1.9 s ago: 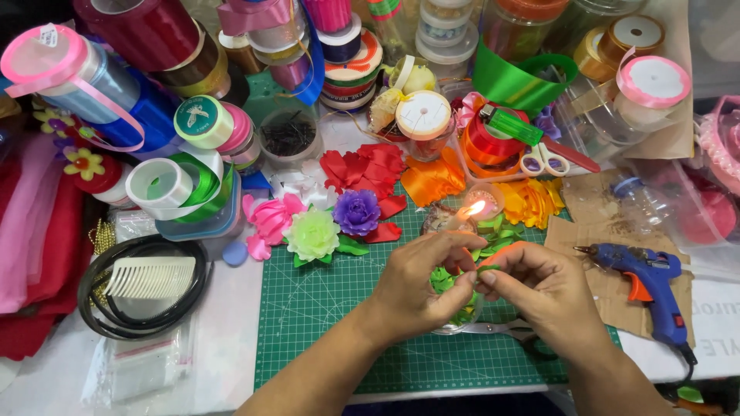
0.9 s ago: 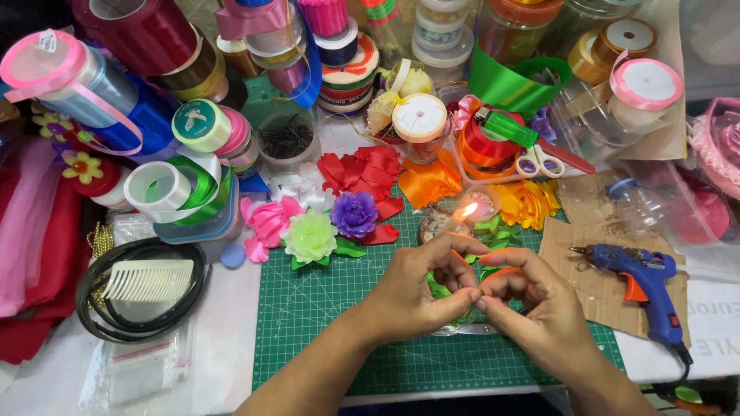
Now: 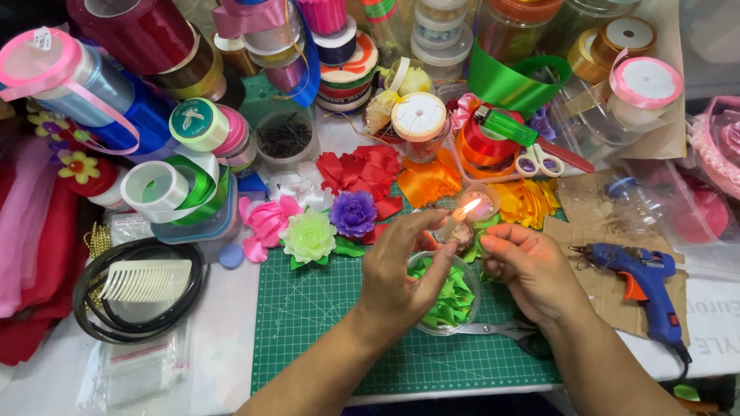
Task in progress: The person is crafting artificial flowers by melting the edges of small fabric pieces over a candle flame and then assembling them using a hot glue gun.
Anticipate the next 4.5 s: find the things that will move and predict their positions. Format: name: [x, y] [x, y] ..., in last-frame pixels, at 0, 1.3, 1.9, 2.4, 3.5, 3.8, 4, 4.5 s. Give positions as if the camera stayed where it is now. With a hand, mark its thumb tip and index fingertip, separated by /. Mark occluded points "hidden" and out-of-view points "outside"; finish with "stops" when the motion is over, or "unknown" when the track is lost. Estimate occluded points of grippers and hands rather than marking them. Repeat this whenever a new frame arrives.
small green fabric leaf: [482, 237] [466, 248] [462, 249] [475, 232] [466, 227] [483, 228] [540, 202] hidden
left hand: [453, 244]/[446, 214] [459, 263]/[453, 225] [455, 260]/[452, 224] [446, 245]/[437, 213] [446, 244]/[440, 211] [436, 239]/[427, 206] [407, 215]/[394, 187] [334, 227]/[341, 226]
right hand: [483, 240]/[481, 241] [468, 252]/[469, 245] [465, 252]/[465, 245] [480, 231]/[481, 226] [474, 227]/[475, 220] [495, 230]/[501, 222] [541, 208]/[545, 195] [506, 231]/[504, 226]

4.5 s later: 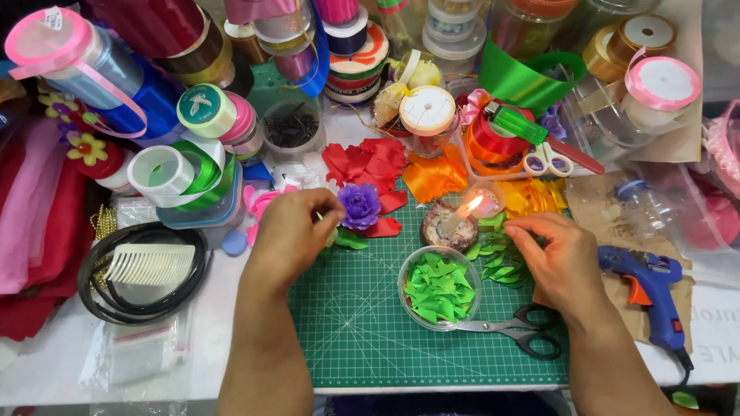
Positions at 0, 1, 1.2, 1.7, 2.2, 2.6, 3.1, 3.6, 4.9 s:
green satin leaf piece: [350, 240] [340, 177] [349, 181] [396, 222] [426, 304] [436, 309] [436, 308] [435, 308] [372, 244]
black-handled scissors: [509, 327] [511, 331] [517, 335] [550, 358] [535, 397] [488, 385] [488, 382] [489, 377] [497, 375]
left hand: [337, 218]/[344, 217] [339, 182]/[329, 179] [350, 190]/[334, 186] [395, 240]/[403, 229] [421, 317]/[441, 295] [434, 328]/[453, 308] [434, 327]/[452, 306] [434, 328]/[451, 305] [387, 243]/[375, 250]
right hand: [510, 229]/[508, 224] [530, 336]/[530, 313] [545, 355]/[546, 327] [578, 394]/[587, 367] outside [487, 409]/[493, 408] [488, 408]/[491, 404] [490, 407]/[492, 402] [501, 399]/[508, 402]

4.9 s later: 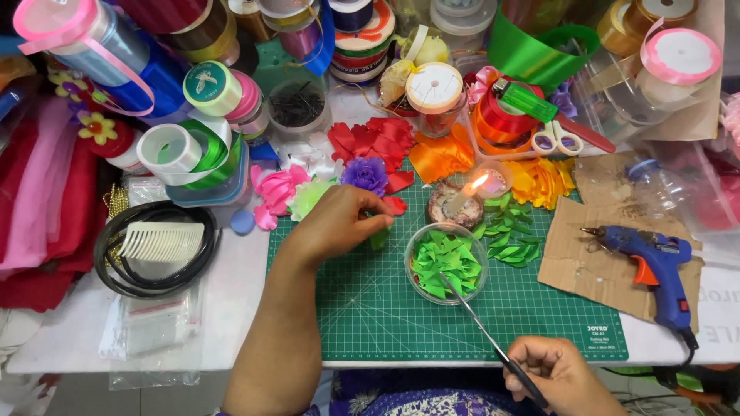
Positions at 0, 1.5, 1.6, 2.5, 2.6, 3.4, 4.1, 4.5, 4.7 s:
green satin leaf piece: [377, 222] [448, 267] [446, 267] [445, 266] [445, 266] [440, 263] [437, 260] [454, 305] [469, 365]
black-handled scissors: [499, 351] [474, 320] [473, 320] [470, 320] [470, 320] [469, 323] [468, 324] [476, 314] [499, 309]
left hand: [392, 221]/[380, 228] [456, 270]/[435, 254] [454, 270]/[433, 255] [453, 270]/[432, 257] [451, 270]/[432, 257] [449, 270]/[435, 253] [445, 268]/[437, 252] [457, 303]/[453, 305] [482, 360]/[468, 371]
right hand: [503, 374]/[510, 378] [480, 364]/[467, 356] [475, 364]/[467, 356] [468, 360]/[468, 357] [469, 358]/[468, 357] [473, 366]/[474, 364] [474, 363]/[480, 368] [489, 368]/[475, 369] [491, 359]/[472, 345]

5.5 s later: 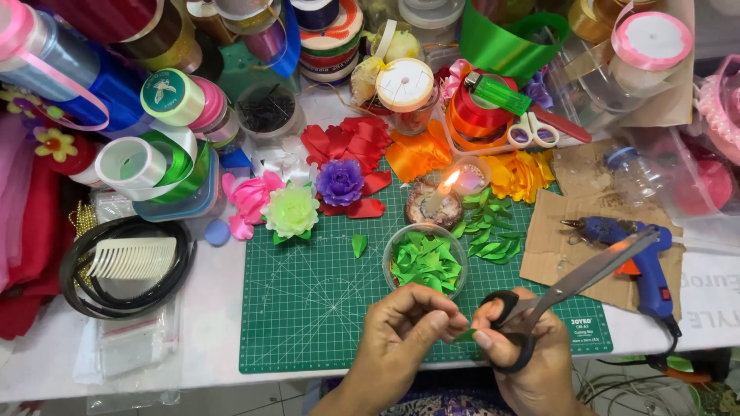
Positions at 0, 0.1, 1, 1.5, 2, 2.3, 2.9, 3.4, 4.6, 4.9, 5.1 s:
green satin leaf piece: [466, 335] [467, 328] [421, 277] [425, 280] [421, 277] [416, 275] [409, 271] [386, 263] [417, 270] [445, 266] [472, 262]
black-handled scissors: [539, 305] [544, 304] [452, 318] [452, 318] [451, 318] [449, 320] [449, 325] [475, 297] [462, 317] [451, 309] [446, 307]
clear plastic tub of green fabric pieces: [424, 262] [424, 262] [424, 262] [424, 262] [424, 262] [424, 262] [424, 262] [422, 264] [370, 264] stops
left hand: [450, 321]/[454, 313] [465, 336]/[454, 306] [427, 280]/[404, 254] [434, 283]/[411, 256] [430, 282]/[407, 255] [424, 280]/[404, 251] [418, 277]/[404, 247] [393, 265]/[381, 243] [413, 270]/[404, 265] [444, 269]/[430, 261] [469, 270]/[453, 256]
right hand: [475, 332]/[487, 318] [478, 324]/[491, 311] [469, 380]/[448, 369] [465, 379]/[452, 364] [456, 374]/[456, 365] [455, 372]/[458, 364] [452, 372]/[462, 367] [476, 330]/[477, 316] [496, 327]/[495, 320] [482, 318]/[477, 302] [476, 292]/[475, 263]

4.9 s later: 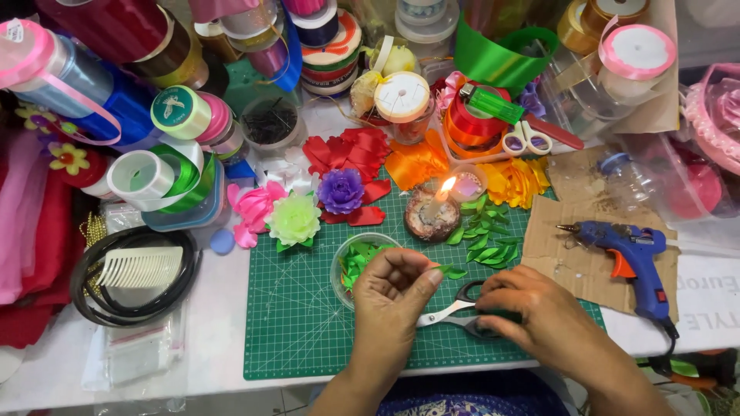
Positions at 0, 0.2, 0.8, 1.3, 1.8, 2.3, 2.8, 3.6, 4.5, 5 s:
green satin leaf piece: [441, 270] [467, 267] [466, 233] [469, 192] [443, 252] [468, 197] [459, 191] [456, 191] [447, 203] [425, 247]
left hand: [440, 274]/[426, 266] [464, 274]/[449, 261] [439, 249]/[423, 227] [345, 176]/[332, 165] [440, 254]/[439, 233] [361, 204]/[349, 188] [357, 200]/[345, 183] [359, 195]/[348, 179] [361, 196]/[350, 180] [419, 253]/[421, 209]
right hand: [479, 322]/[474, 306] [472, 296]/[471, 268] [472, 237]/[472, 235] [471, 200]/[470, 203] [441, 263]/[445, 259] [471, 202]/[475, 200] [463, 195]/[466, 192] [462, 193]/[464, 192] [450, 204]/[453, 204] [425, 258]/[437, 249]

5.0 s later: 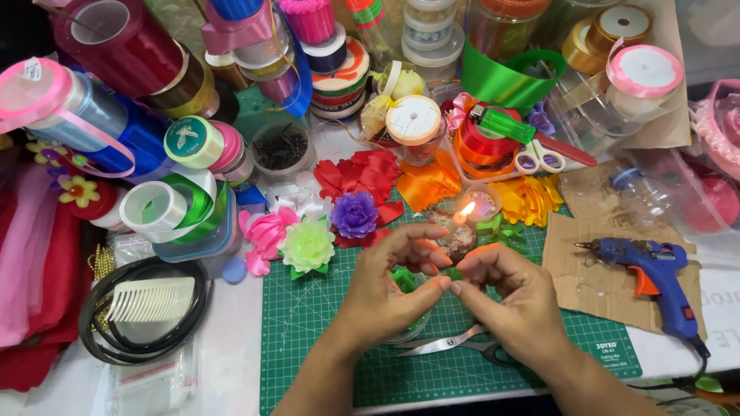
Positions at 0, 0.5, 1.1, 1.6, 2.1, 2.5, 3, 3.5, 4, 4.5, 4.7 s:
green satin leaf piece: [452, 274] [454, 284] [465, 252] [464, 231] [467, 222] [473, 219] [498, 211] hidden hidden hidden hidden
clear plastic tub of green fabric pieces: [398, 298] [398, 298] [398, 298] [398, 298] [398, 298] [398, 298] [398, 298] [390, 300] [375, 285] [311, 236] [316, 242]
left hand: [448, 282]/[447, 236] [446, 292]/[458, 251] [434, 259]/[427, 223] [423, 249]/[410, 210] [423, 249]/[410, 209] [423, 249]/[411, 211] [415, 247]/[403, 210] [374, 273]/[369, 248] [345, 260]/[357, 248] [272, 238]/[272, 219] [278, 240]/[277, 223]
right hand: [450, 285]/[462, 275] [463, 289]/[471, 268] [475, 255]/[472, 252] [472, 227]/[467, 233] [472, 224]/[469, 230] [479, 219]/[476, 222] [506, 211]/[503, 209] [523, 240]/[514, 235] [507, 257]/[501, 243] [389, 280]/[373, 272] [374, 268]/[370, 268]

